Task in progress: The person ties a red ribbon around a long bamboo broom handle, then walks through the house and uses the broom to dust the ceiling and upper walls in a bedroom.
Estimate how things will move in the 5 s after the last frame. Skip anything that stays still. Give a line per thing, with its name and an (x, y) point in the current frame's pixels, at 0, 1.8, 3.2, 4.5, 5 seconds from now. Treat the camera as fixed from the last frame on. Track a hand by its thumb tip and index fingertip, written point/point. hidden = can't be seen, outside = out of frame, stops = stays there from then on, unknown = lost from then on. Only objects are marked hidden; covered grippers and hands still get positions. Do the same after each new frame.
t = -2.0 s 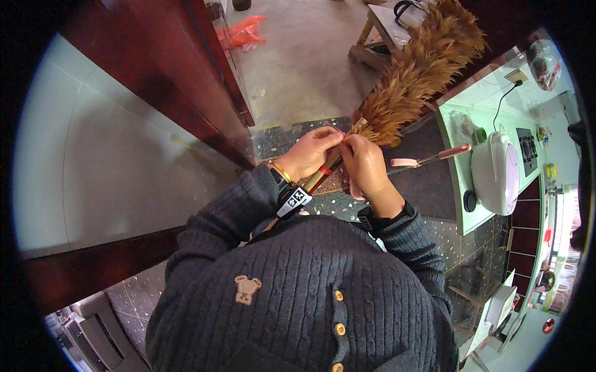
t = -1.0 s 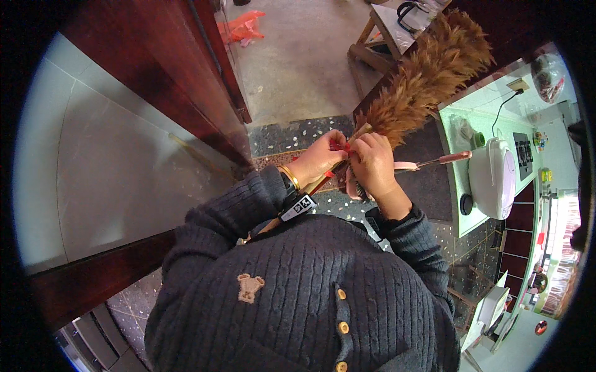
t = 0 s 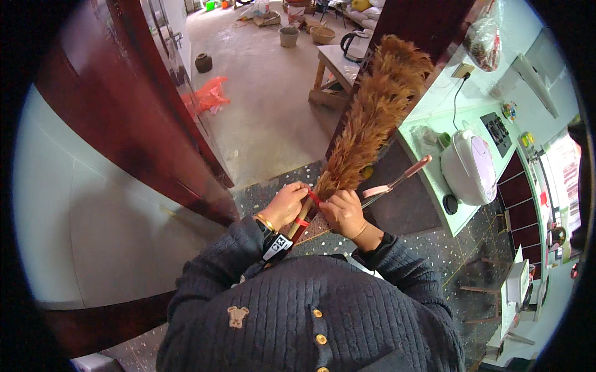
feather duster tied to a bamboo pole with red ribbons: (305, 214) (265, 289) (255, 303) (302, 303) (313, 322)
left hand: (306, 189)/(310, 189) (240, 318)/(233, 318) (239, 321)/(235, 323) (299, 311)/(295, 290) (314, 336)/(317, 324)
right hand: (325, 212)/(323, 206) (304, 266)/(287, 237) (283, 312)/(270, 306) (295, 337)/(297, 339) (319, 344)/(318, 345)

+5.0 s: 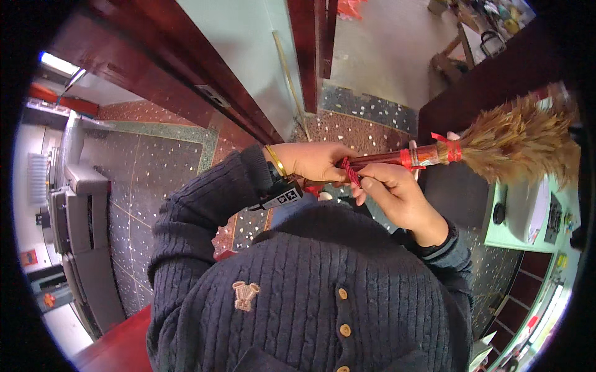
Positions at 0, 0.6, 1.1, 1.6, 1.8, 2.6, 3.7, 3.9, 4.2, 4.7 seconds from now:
feather duster tied to a bamboo pole with red ribbons: (368, 162) (366, 177) (377, 205) (376, 241) (375, 247) (374, 258) (347, 245) (371, 234) (369, 232) (358, 226)
left hand: (352, 187)/(360, 181) (320, 192)/(332, 184) (369, 202)/(376, 214) (378, 219)/(372, 219) (376, 226)/(367, 236) (377, 253)/(361, 256) (363, 218)/(346, 228) (361, 243)/(347, 237) (355, 237)/(343, 239) (342, 233)/(352, 224)
right hand: (364, 183)/(358, 188) (323, 188)/(326, 177) (375, 227)/(379, 224) (378, 253)/(378, 250) (391, 254)/(391, 251) (390, 256)/(394, 250) (359, 242)/(360, 238) (355, 232)/(356, 231) (350, 235)/(350, 232) (352, 228)/(352, 228)

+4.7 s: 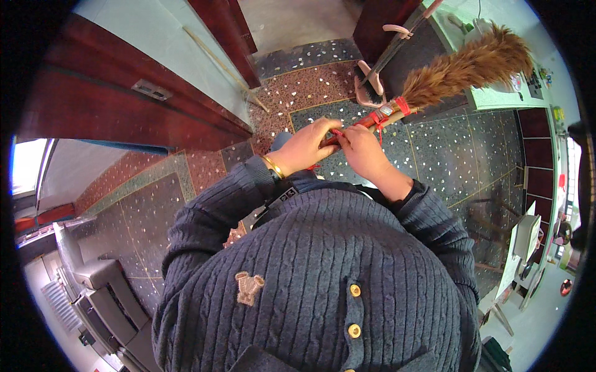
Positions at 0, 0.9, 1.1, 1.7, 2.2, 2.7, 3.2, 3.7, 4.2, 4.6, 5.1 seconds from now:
feather duster tied to a bamboo pole with red ribbons: (346, 133) (343, 133) (360, 107) (391, 82) (369, 81) (362, 88) (354, 86) (346, 91) (333, 101) (299, 130) (187, 167)
left hand: (335, 147)/(339, 132) (333, 146)/(328, 142) (350, 114)/(349, 106) (405, 62)/(410, 65) (384, 57)/(392, 60) (377, 62)/(377, 53) (367, 60)/(367, 52) (358, 70)/(363, 62) (352, 72)/(357, 63) (300, 123)/(307, 74) (175, 192)/(167, 189)
right hand: (342, 138)/(343, 140) (344, 137)/(345, 136) (358, 122)/(359, 120) (401, 92)/(406, 82) (386, 83)/(391, 80) (384, 82)/(395, 74) (377, 84)/(378, 72) (356, 121)/(359, 111) (327, 122)/(333, 104) (309, 128)/(305, 128) (204, 147)/(201, 141)

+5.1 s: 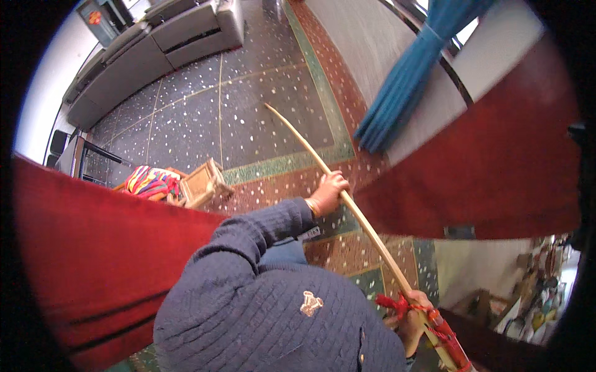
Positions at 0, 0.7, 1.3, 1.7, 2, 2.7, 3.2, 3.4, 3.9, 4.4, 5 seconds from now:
feather duster tied to a bamboo pole with red ribbons: (382, 249) (353, 50) outside outside outside outside outside outside outside outside outside
left hand: (342, 196)/(347, 189) (333, 60)/(337, 47) outside outside outside outside outside outside outside outside outside
right hand: (412, 308)/(413, 295) (354, 49)/(354, 62) outside outside outside outside outside outside outside outside outside

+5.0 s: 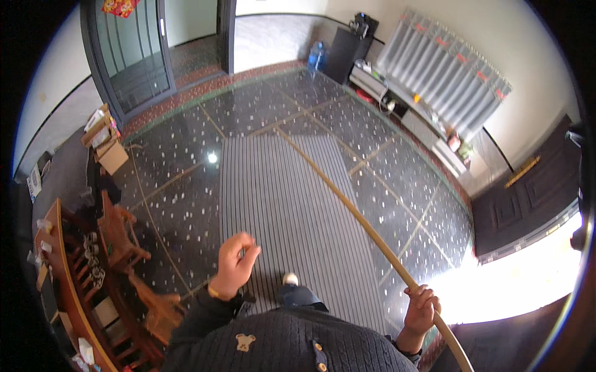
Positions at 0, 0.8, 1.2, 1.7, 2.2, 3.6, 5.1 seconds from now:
feather duster tied to a bamboo pole with red ribbons: (415, 288) (302, 49) (264, 20) (233, 12) (233, 10) (170, 18) (99, 48)
left hand: (252, 241)/(251, 255) (220, 73)/(217, 74) (206, 54)/(205, 54) (186, 43)/(185, 44) (183, 29)/(183, 32) (145, 35)/(145, 36) (83, 65)/(83, 65)
right hand: (432, 304)/(424, 310) (312, 45)/(312, 53) (271, 16)/(272, 21) (237, 10)/(235, 13) (220, 9)/(218, 10) (170, 17)/(171, 18) (98, 48)/(98, 49)

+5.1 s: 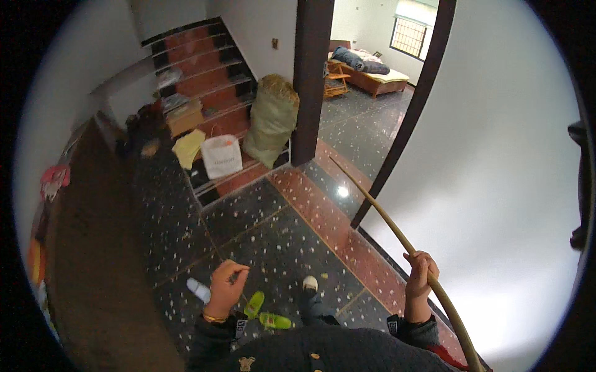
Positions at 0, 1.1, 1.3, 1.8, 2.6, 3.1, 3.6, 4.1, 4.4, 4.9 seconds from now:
feather duster tied to a bamboo pole with red ribbons: (424, 270) (378, 109) (386, 106) (404, 95) (433, 57) (455, 52) (463, 53) (470, 63) (467, 54) (466, 42)
left hand: (245, 271)/(244, 271) (318, 91)/(311, 93) (349, 85)/(343, 86) (364, 80)/(359, 80) (407, 91)/(411, 87) (428, 77)/(426, 80) (435, 79)/(431, 82) (433, 92)/(430, 94) (445, 80)/(445, 82) (440, 78)/(444, 79)
right hand: (422, 259)/(413, 265) (377, 106)/(375, 110) (386, 102)/(384, 106) (406, 92)/(402, 96) (411, 48)/(411, 55) (429, 78)/(433, 79) (425, 96)/(427, 100) stops

